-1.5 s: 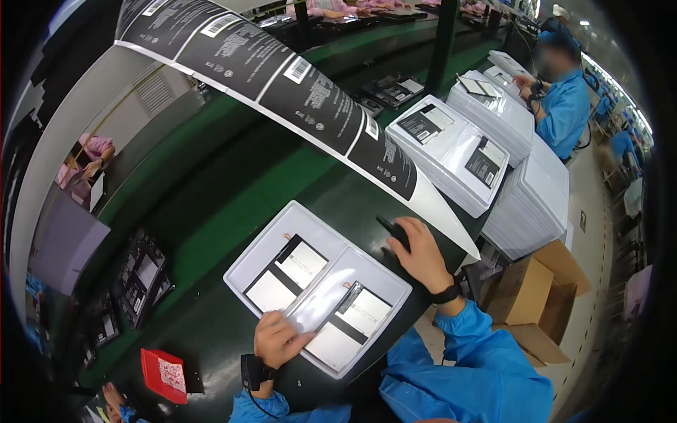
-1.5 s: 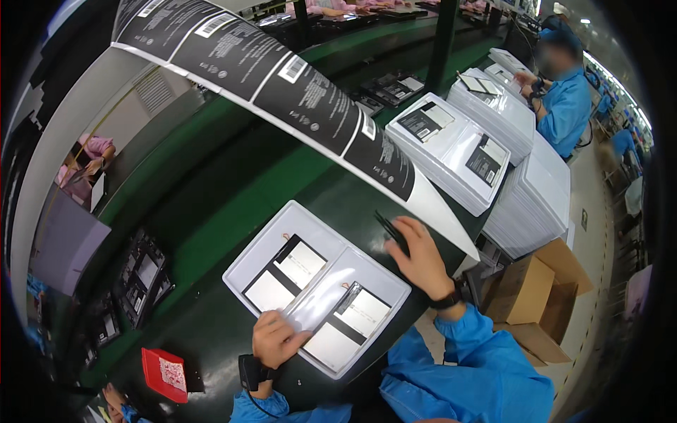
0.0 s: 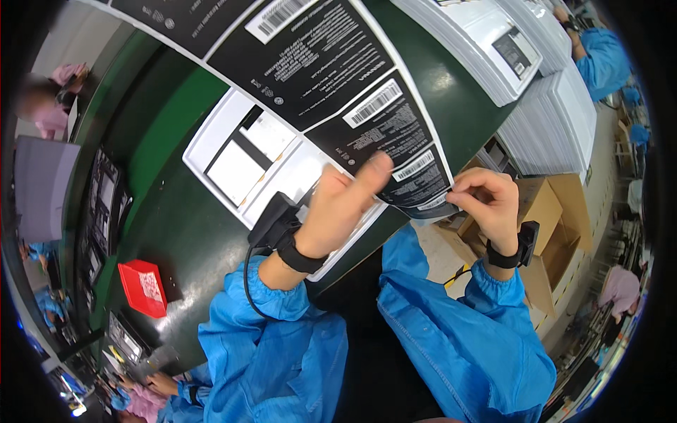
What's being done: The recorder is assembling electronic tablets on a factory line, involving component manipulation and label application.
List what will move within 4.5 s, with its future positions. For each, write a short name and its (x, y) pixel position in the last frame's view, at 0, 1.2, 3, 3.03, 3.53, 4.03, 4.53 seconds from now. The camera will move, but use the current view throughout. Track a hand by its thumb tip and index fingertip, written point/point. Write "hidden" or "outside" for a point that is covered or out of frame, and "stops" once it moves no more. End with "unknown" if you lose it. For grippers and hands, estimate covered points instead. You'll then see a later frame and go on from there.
long backing strip of black labels: (312, 69) (324, 70) (324, 70) (324, 70) (309, 81) (305, 85) (366, 104)
black barcode label: (432, 208) (375, 261) (226, 188) (225, 186) (230, 189) stops
black barcode label: hidden (393, 161) (393, 161) (393, 161) (387, 177) (385, 194) (371, 196)
left hand: (382, 154)/(399, 139) (395, 300)/(402, 234) (285, 224)/(251, 182) (294, 225)/(261, 178) (345, 131)/(374, 118) (337, 133)/(371, 121) (322, 242)/(329, 216)
right hand: (451, 196)/(453, 187) (442, 277)/(445, 268) (328, 322)/(318, 311) (360, 280)/(353, 270) (411, 146)/(411, 134) (422, 168)/(427, 160) (432, 219)/(429, 208)

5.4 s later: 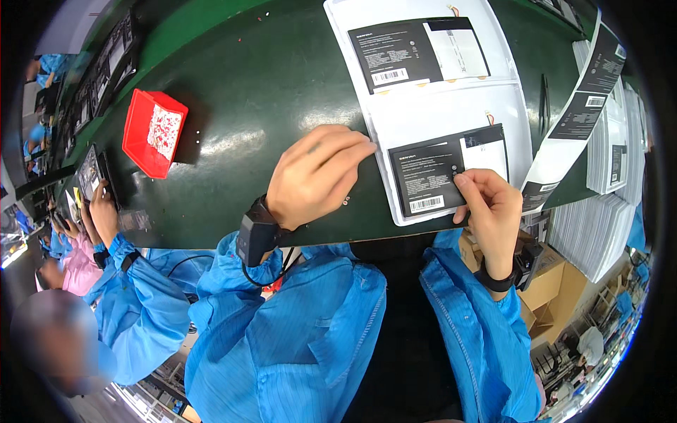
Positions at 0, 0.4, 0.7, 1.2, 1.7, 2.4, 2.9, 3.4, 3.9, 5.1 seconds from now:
long backing strip of black labels: (584, 106) (584, 106) (584, 106) (584, 106) (584, 106) (584, 106) (584, 106) (584, 106) (570, 83) (561, 65)
black barcode label: (394, 55) (394, 55) (394, 55) (394, 55) (405, 51) (410, 52) (306, 55) (223, 105) stops
black barcode label: (427, 177) (429, 177) (432, 176) (426, 175) (425, 172) (427, 178) (316, 185) (238, 198) hidden hidden
black barcode label: (537, 195) (537, 195) (537, 195) (537, 195) (537, 195) (537, 195) (537, 195) (539, 193) (540, 193) (504, 197)
white plastic tray with two batteries: (439, 95) (439, 95) (439, 95) (440, 94) (454, 93) (451, 98) (367, 98) (270, 126) stops
left hand: (353, 158)/(369, 143) (376, 188)/(399, 178) (400, 207)/(417, 186) (373, 122)/(353, 129) (381, 106)/(362, 118) (384, 107)/(364, 121) (282, 113)/(263, 98) (206, 154)/(196, 144) (457, 174)/(477, 117) (540, 177)/(544, 158)
right hand: (460, 180)/(457, 179) (458, 180)/(456, 179) (490, 168)/(490, 160) (526, 125)/(530, 120) (542, 138)/(546, 134) (538, 141)/(542, 136) (478, 147)/(487, 131) (556, 176)/(555, 161) (558, 205)/(565, 203) (544, 200)/(554, 196)

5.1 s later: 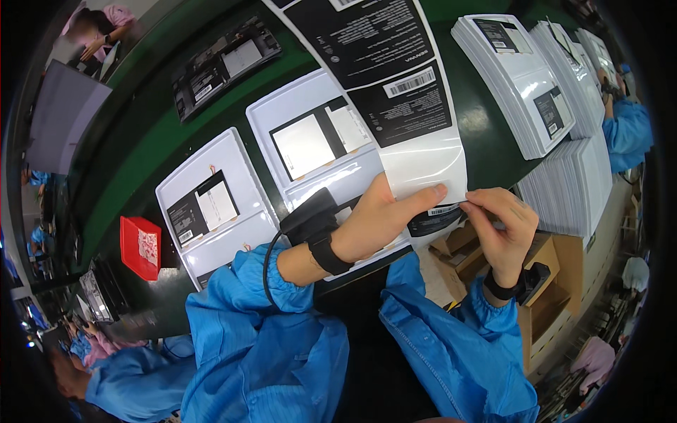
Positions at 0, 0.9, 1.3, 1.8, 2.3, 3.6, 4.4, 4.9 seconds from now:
long backing strip of black labels: (397, 90) (364, 92) (333, 86) (402, 24) (402, 24) (402, 24) (399, 15) (387, 11)
black barcode label: (434, 219) (424, 221) (453, 204) (328, 200) (293, 177) (301, 143) (317, 135) (317, 135)
black barcode label: (404, 106) (404, 106) (404, 106) (404, 106) (404, 106) (404, 106) (437, 132) (429, 140)
left hand: (440, 191)/(447, 169) (430, 188)/(437, 161) (416, 164)/(422, 148) (349, 244)/(354, 210) (293, 197)/(291, 186) (303, 182)/(297, 146) (433, 88)/(451, 85) (430, 99)/(440, 87)
right hand: (466, 204)/(471, 196) (461, 205)/(468, 197) (491, 207)/(496, 207) (391, 208)/(401, 200) (319, 163)/(320, 157) (350, 169)/(352, 144) (471, 102)/(473, 89) (469, 114)/(472, 101)

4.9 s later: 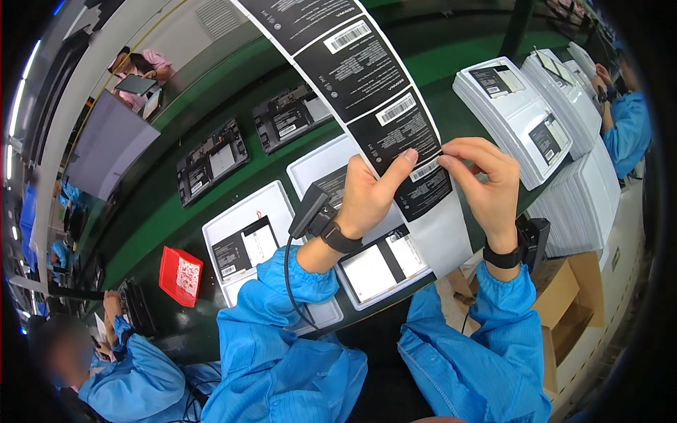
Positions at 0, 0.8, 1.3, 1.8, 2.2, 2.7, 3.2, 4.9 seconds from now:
long backing strip of black labels: (370, 95) (394, 151) stops
black barcode label: (332, 185) (332, 185) (332, 185) (332, 185) (332, 185) (332, 185) (332, 185) (234, 255)
black barcode label: (423, 188) (452, 207) (376, 303) (371, 304) (384, 274) (380, 272) (379, 260) (261, 324)
white plastic tray with two batteries: (365, 217) (365, 217) (365, 217) (365, 217) (365, 217) (365, 217) (365, 217) (271, 268)
left hand: (411, 155)/(420, 144) (378, 225)/(350, 173) (364, 293)/(362, 289) (358, 296)/(365, 282) (316, 268)/(325, 255) (339, 289)/(352, 276) (404, 317)/(404, 277) (230, 296)/(224, 287)
right hand: (447, 161)/(447, 150) (496, 229)/(495, 217) (392, 284)/(392, 272) (383, 288)/(386, 280) (399, 260)/(403, 262) (397, 259)/(400, 260) (451, 202)/(459, 191) (404, 216)/(403, 204)

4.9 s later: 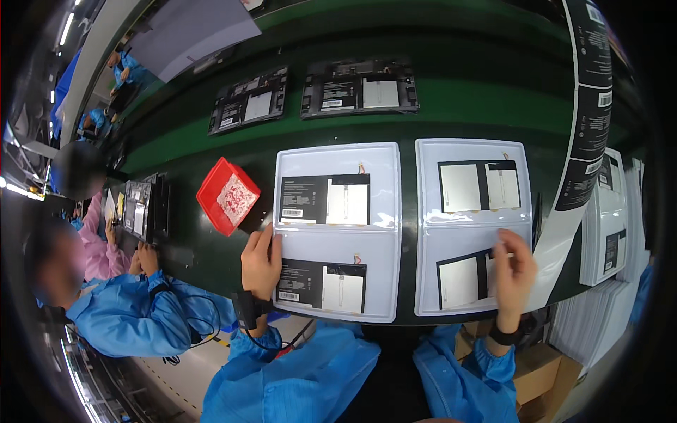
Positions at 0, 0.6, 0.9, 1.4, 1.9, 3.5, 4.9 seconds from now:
black tweezers: (537, 219) (537, 219) (552, 238) (560, 239) (554, 234) (566, 257) (464, 301)
open tablet chassis with battery: (249, 103) (249, 103) (249, 103) (242, 110) (238, 73) (363, 116) (412, 284)
left hand: (276, 239)/(273, 226) (274, 245)/(270, 233) (233, 133)/(226, 124) (213, 114)/(207, 123) (199, 84)/(212, 95) (263, 124)/(284, 119) outside/(398, 403)
right hand: (491, 249)/(495, 237) (542, 240)/(547, 233) (543, 237)/(544, 235) (540, 254)/(549, 250) (537, 234)/(542, 232) (565, 253)/(567, 241) (480, 301)/(488, 283)

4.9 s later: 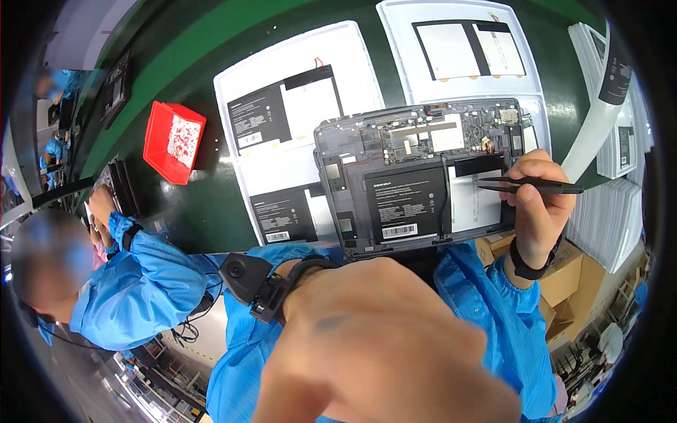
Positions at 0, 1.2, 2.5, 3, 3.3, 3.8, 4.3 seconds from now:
black tweezers: (531, 185) (526, 174) (482, 148) (481, 149) (478, 150) (492, 147) (496, 145)
open tablet chassis with battery: (423, 178) (423, 178) (431, 165) (433, 167) (433, 169) (430, 170) (422, 167)
left hand: outside/(470, 403) (448, 134)/(438, 65) (414, 141)/(420, 123) (415, 139)/(420, 125) (413, 140)/(419, 126) (406, 139)/(416, 123) (193, 117)/(188, 110)
right hand: (517, 188)/(523, 163) (515, 178)/(517, 154) (452, 145)/(458, 128) (452, 144)/(457, 127) (448, 145)/(453, 130) (463, 152)/(466, 133) (468, 144)/(472, 129)

